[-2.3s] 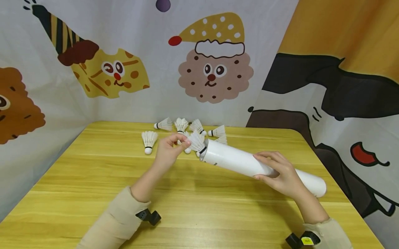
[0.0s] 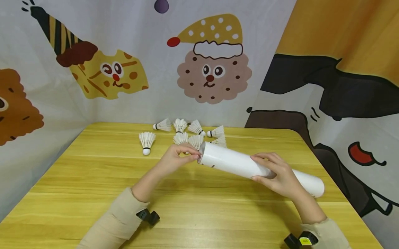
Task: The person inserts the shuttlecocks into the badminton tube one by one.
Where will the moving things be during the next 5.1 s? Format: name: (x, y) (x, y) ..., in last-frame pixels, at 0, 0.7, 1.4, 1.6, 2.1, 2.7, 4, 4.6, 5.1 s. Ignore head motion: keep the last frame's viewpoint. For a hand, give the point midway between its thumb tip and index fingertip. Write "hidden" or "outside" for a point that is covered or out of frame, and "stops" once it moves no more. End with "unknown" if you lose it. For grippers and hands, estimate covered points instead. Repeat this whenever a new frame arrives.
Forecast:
white feather shuttlecock: (147, 142) (147, 142) (147, 142) (147, 142) (147, 142) (149, 144) (176, 135) (189, 142) (199, 146)
left hand: (200, 156) (175, 137) (150, 130) (147, 131) (142, 134) (142, 138) (165, 132) (178, 139) (188, 147)

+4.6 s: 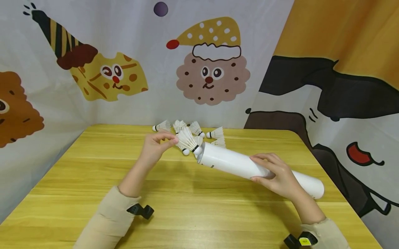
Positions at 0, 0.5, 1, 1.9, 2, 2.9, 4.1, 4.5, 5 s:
white feather shuttlecock: (188, 141) (197, 146) (197, 148) hidden hidden hidden hidden hidden hidden
left hand: (178, 140) (188, 148) (195, 154) (200, 163) (200, 164) (199, 160) (175, 136) (175, 138) (175, 141)

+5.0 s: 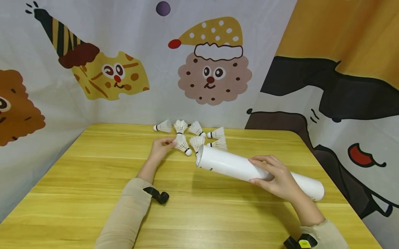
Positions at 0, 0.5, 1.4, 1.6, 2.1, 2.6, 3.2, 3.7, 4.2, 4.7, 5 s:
white feather shuttlecock: (182, 144) (181, 144) (182, 142) (183, 143) (186, 147) (191, 148) (197, 152) (199, 156) hidden hidden hidden
left hand: (176, 141) (174, 143) (172, 140) (173, 142) (175, 146) (180, 148) (190, 154) (197, 159) (200, 161) (204, 161) (204, 161)

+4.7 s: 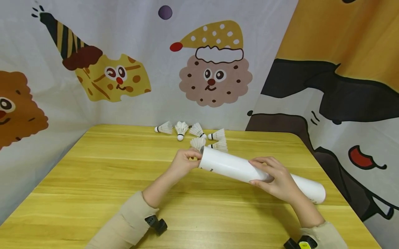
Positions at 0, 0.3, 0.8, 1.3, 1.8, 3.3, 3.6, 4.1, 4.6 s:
white feather shuttlecock: (198, 143) (198, 143) (198, 143) (198, 143) (198, 143) (195, 145) (195, 146) (194, 141) (191, 132)
left hand: (205, 162) (205, 162) (200, 153) (191, 142) (189, 139) (191, 145) (190, 146) (187, 141) (184, 133)

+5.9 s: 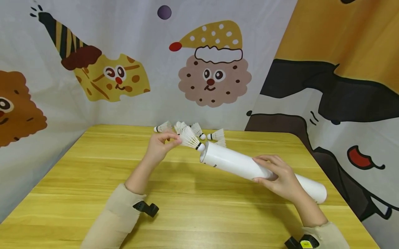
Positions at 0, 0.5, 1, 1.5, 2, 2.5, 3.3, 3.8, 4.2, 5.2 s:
white feather shuttlecock: (191, 139) (198, 145) (202, 149) (203, 152) hidden hidden hidden hidden hidden hidden
left hand: (181, 141) (190, 150) (199, 157) (202, 161) (203, 164) (203, 165) (191, 148) (183, 133) (179, 125) (180, 123)

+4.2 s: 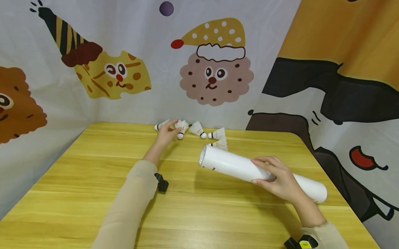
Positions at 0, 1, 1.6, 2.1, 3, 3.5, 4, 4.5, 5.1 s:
white feather shuttlecock: (182, 128) (183, 128) (184, 129) (183, 133) (185, 141) (184, 140) (185, 136) (187, 139) (195, 147)
left hand: (180, 124) (181, 121) (183, 124) (180, 127) (181, 136) (179, 136) (178, 134) (178, 139) (185, 149)

